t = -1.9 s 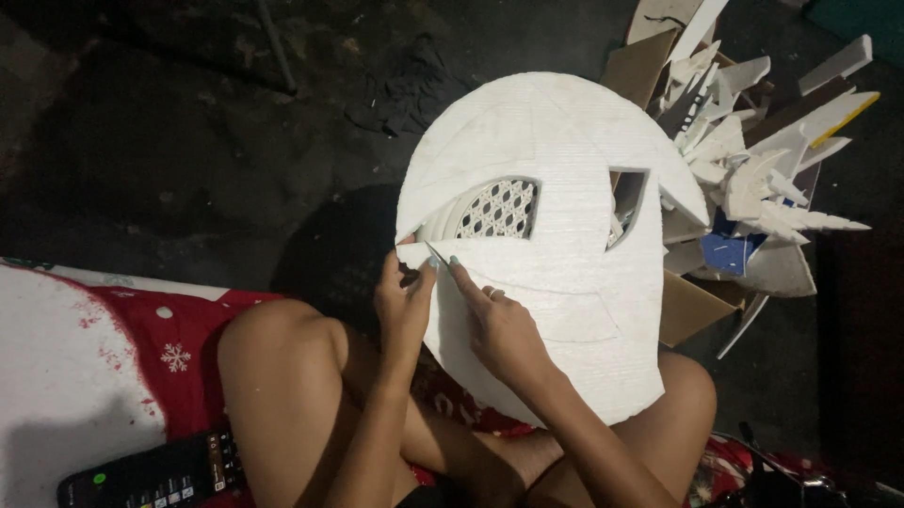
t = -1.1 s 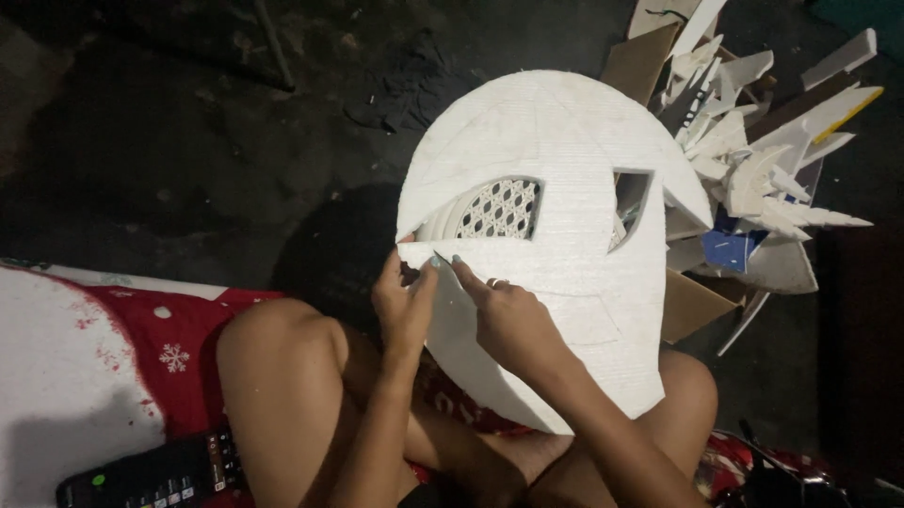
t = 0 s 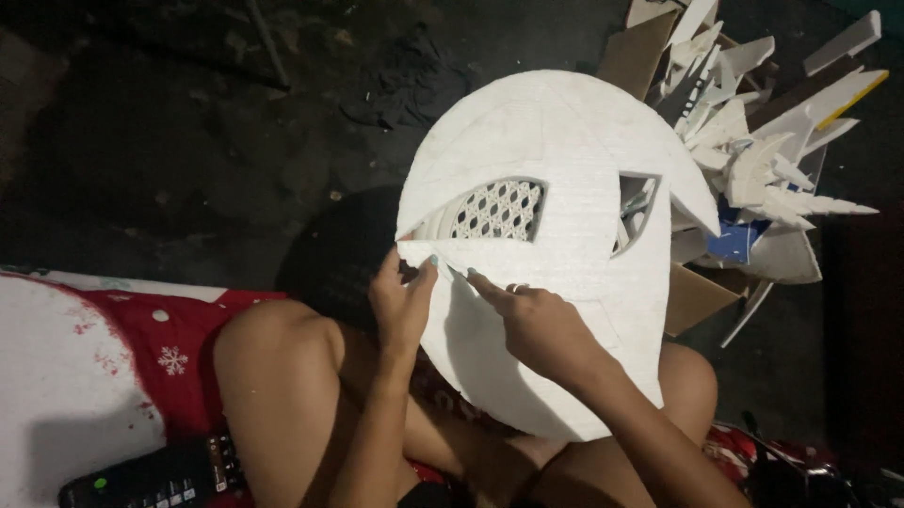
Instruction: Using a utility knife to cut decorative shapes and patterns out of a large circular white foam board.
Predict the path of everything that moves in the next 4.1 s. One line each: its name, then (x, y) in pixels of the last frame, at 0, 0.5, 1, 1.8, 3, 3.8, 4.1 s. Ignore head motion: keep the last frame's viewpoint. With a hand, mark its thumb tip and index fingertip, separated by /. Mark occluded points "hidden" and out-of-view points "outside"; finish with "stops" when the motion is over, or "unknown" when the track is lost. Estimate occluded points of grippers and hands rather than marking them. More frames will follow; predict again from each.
large round white foam board: (554, 257) (555, 262) (560, 254) (578, 262) (596, 304) (578, 260) (589, 266)
green utility knife: (465, 277) (524, 289) (544, 261) (503, 208) (518, 214) (578, 139) (565, 163)
curved white foam piece: hidden hidden hidden hidden (533, 325) (528, 242) (534, 252)
left hand: (437, 261)/(415, 238) (438, 262)/(418, 237) (457, 258)/(424, 254) (477, 248)/(454, 248) (458, 277)/(455, 257) (449, 353)/(449, 330) (468, 341)/(472, 327)
right hand: (513, 310)/(475, 285) (560, 331)/(531, 298) (534, 288)/(536, 267) (500, 242)/(503, 234) (502, 247)/(511, 254) (549, 148)/(545, 158) (547, 192)/(553, 186)

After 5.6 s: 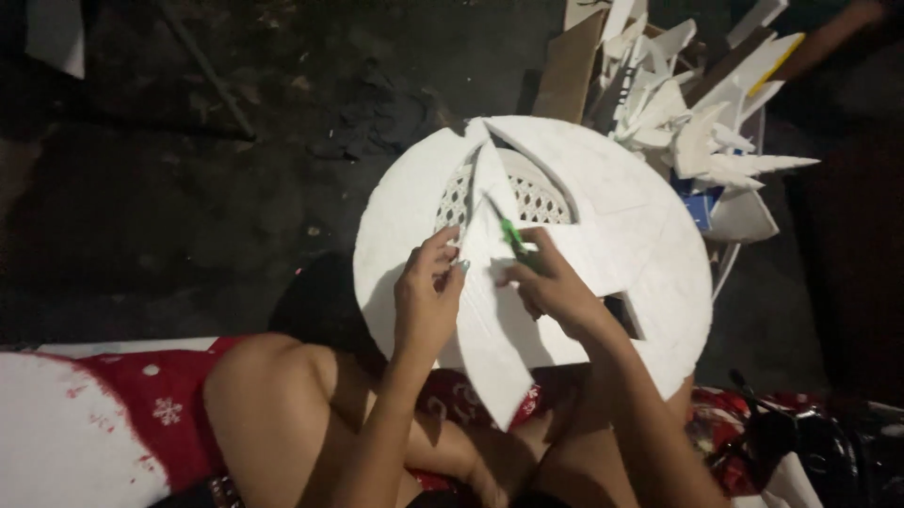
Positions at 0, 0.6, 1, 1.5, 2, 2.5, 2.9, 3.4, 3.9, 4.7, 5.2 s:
large round white foam board: (534, 254) (533, 253) (532, 255) (535, 254) (534, 255) (534, 256) (534, 252) (531, 251) (531, 251) (450, 280) (481, 276)
green utility knife: (514, 237) (539, 276) (526, 261) (503, 242) (501, 243) (501, 249) (522, 258) (525, 248) stops
curved white foam piece: (490, 327) (494, 319) (495, 329) (499, 343) (498, 346) (499, 348) (501, 341) (492, 350) (797, 194) (646, 226) (637, 204)
left hand: (464, 268)/(456, 229) (462, 273)/(459, 244) (480, 262)/(479, 232) (486, 265)/(489, 238) (481, 269)/(487, 236) (487, 268)/(486, 237) (500, 263)/(482, 234) (447, 235)/(421, 203) (373, 295)/(334, 255) (279, 359)/(250, 307) (324, 344)/(290, 305)
right hand: (500, 270)/(510, 242) (532, 316)/(535, 270) (526, 300)/(527, 248) (507, 293)/(509, 240) (506, 280)/(506, 236) (507, 288)/(502, 246) (536, 309)/(534, 257) (506, 311)/(499, 285) (767, 275)/(800, 259) (677, 252)/(679, 245) (684, 217)/(694, 202)

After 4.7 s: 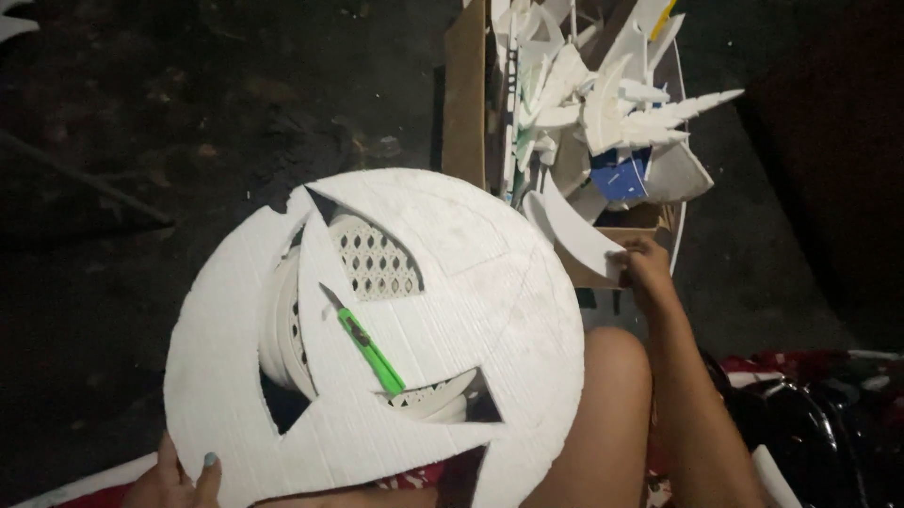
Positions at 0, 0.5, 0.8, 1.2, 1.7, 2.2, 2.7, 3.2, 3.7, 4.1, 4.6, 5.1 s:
large round white foam board: (381, 339) (400, 336) (391, 344) (403, 329) (403, 336) (417, 313) (412, 279) (414, 271) (415, 270) (418, 268) (416, 268) (409, 271)
green utility knife: (367, 346) (367, 346) (358, 364) (453, 362) (567, 425) (548, 461) (464, 447) (232, 390) (192, 366) (188, 367) (193, 359) (180, 391)
curved white foam piece: (578, 234) (556, 218) hidden hidden hidden hidden hidden hidden hidden hidden hidden hidden
left hand: (209, 469)/(173, 420) (234, 457)/(192, 422) (272, 461)/(248, 420) (316, 446)/(315, 410) (356, 411)/(325, 368) (403, 390)/(355, 341) (374, 367)/(347, 348) (276, 344)/(235, 323) (283, 347)/(232, 324) (283, 345)/(235, 320) (284, 341)/(233, 317) (275, 347)/(226, 326)
right hand: (614, 257)/(617, 247) (606, 223)/(615, 203) (399, 352)/(407, 325) (486, 335)/(482, 304) (598, 380)/(585, 354) (577, 401)/(570, 368) (499, 414)/(497, 368) (330, 379)/(304, 332) (307, 361)/(274, 318) (297, 359)/(269, 325) (293, 341)/(272, 318) (297, 359)/(279, 339)

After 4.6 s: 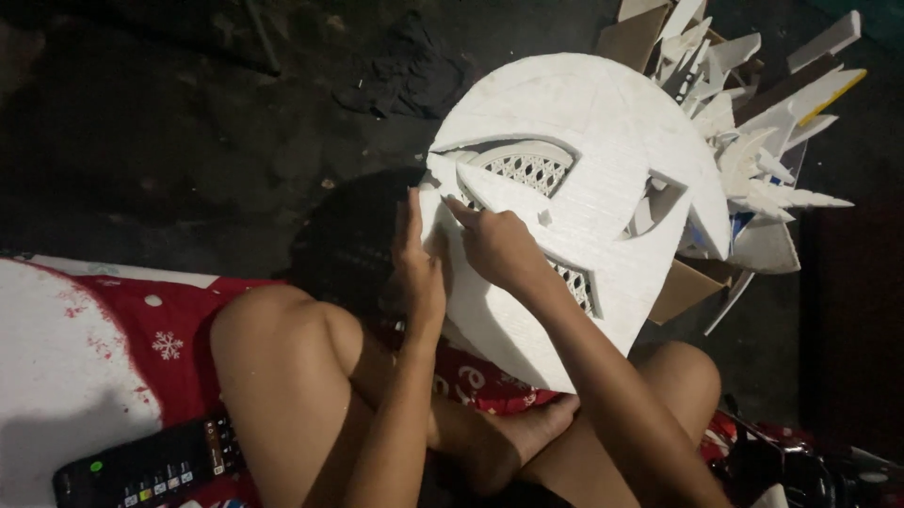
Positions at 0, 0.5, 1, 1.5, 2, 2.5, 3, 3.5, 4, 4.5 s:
green utility knife: (446, 200) (457, 219) (462, 226) (471, 240) (480, 252) (480, 245) (476, 212) (480, 219) (484, 234) (493, 248)
left hand: (442, 231)/(412, 188) (438, 232)/(410, 192) (436, 231)/(407, 195) (437, 230)/(408, 194) (435, 232)/(408, 194) (434, 217)/(412, 176) (452, 191)/(441, 158) stops
right hand: (466, 232)/(449, 204) (483, 248)/(461, 224) (489, 253)/(470, 236) (500, 267)/(481, 249) (508, 277)/(490, 262) (503, 267)/(486, 249) (493, 237)/(479, 219) (495, 242)/(480, 226) (501, 259)/(485, 240) (513, 274)/(497, 255)

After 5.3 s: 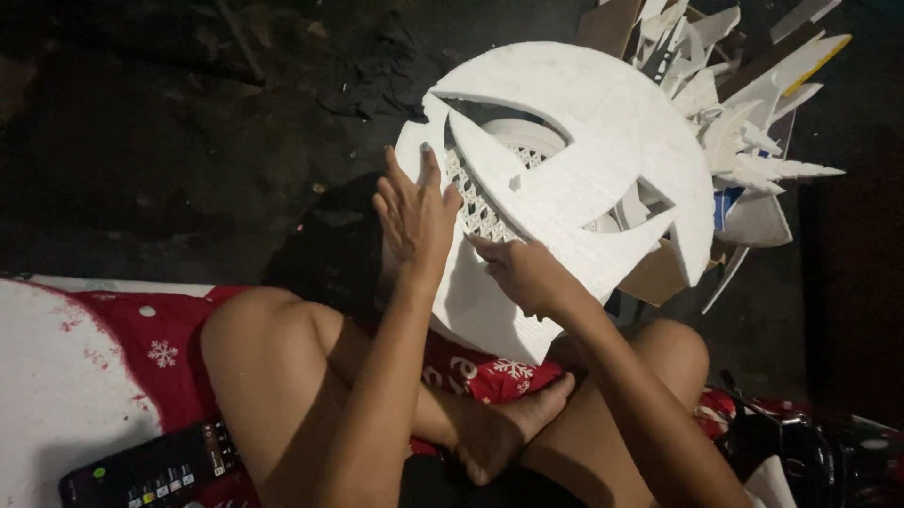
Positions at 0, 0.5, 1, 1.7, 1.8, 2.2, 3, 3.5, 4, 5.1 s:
green utility knife: (473, 240) (480, 254) (484, 261) (494, 277) (492, 273) (475, 244) (480, 260) (482, 266) (487, 277) (497, 293)
left hand: (452, 186)/(430, 153) (452, 187)/(430, 152) (452, 185)/(431, 153) (453, 188)/(432, 153) (454, 187)/(433, 152) (466, 191)/(444, 145) (462, 189)/(444, 149) (463, 189)/(445, 148) (462, 189)/(445, 150) (443, 169)/(434, 143)
right hand: (493, 263)/(476, 246) (499, 278)/(482, 263) (507, 284)/(490, 269) (516, 308)/(498, 291) (511, 309)/(494, 288) (491, 271)/(471, 246) (498, 286)/(479, 266) (498, 294)/(481, 273) (504, 306)/(485, 288) (516, 326)/(498, 302)

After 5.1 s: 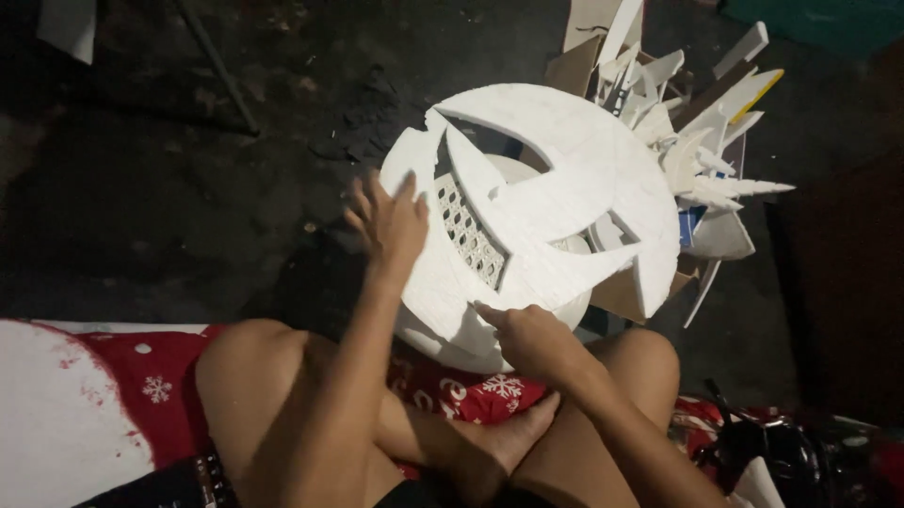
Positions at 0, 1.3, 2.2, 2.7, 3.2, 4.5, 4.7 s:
large round white foam board: (528, 220) (408, 223) (398, 223) stops
green utility knife: (479, 308) (576, 315) (547, 248) (544, 248) (543, 245) (548, 264) (552, 271)
left hand: (423, 199)/(413, 175) (503, 271)/(492, 243) (514, 284)/(514, 250) stops
right hand: (498, 337)/(481, 317) (569, 344)/(576, 299) (558, 283)/(552, 250) (556, 288)/(547, 252) (557, 283)/(546, 254) (560, 296)/(550, 272) (566, 306)/(556, 283)

